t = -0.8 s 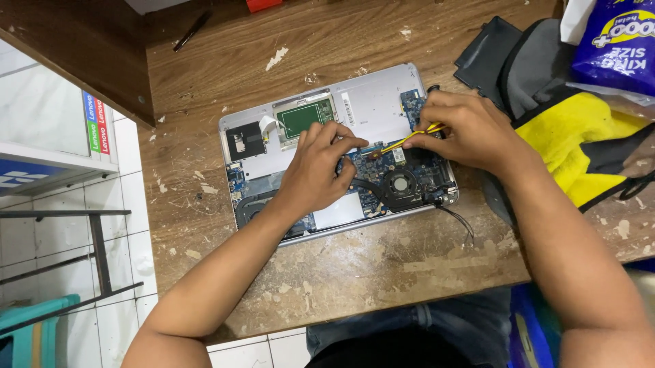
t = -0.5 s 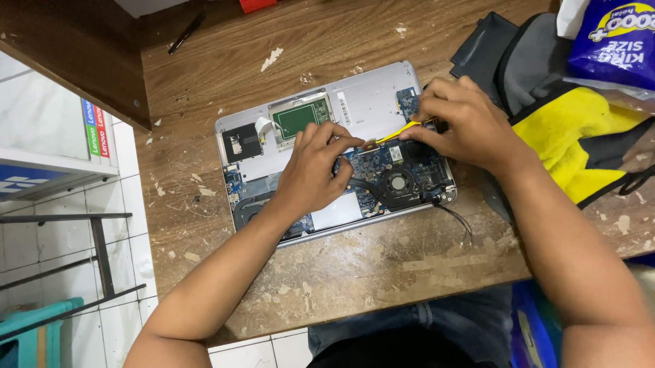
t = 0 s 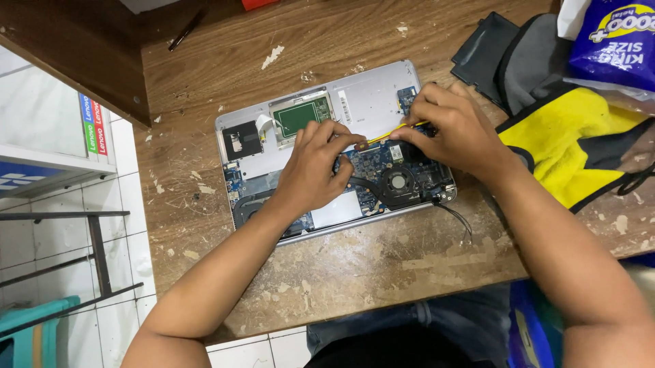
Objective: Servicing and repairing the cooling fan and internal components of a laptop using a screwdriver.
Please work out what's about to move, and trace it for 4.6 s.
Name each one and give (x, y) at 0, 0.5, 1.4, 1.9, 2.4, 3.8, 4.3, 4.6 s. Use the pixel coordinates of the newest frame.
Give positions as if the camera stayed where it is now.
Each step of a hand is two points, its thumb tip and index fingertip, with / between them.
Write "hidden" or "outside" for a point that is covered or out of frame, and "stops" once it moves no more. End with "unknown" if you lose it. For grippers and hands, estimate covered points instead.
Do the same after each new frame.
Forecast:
yellow-handled cleaning brush: (389, 135) (387, 137) (395, 140) (397, 138) (399, 136) (403, 129) (402, 128) (402, 121)
right hand: (392, 135)/(412, 128) (392, 136)/(412, 131) (395, 141)/(414, 133) (399, 138)/(418, 129) (401, 136)/(419, 125) (405, 135)/(426, 124) (404, 126)/(424, 118) (405, 121)/(427, 113)

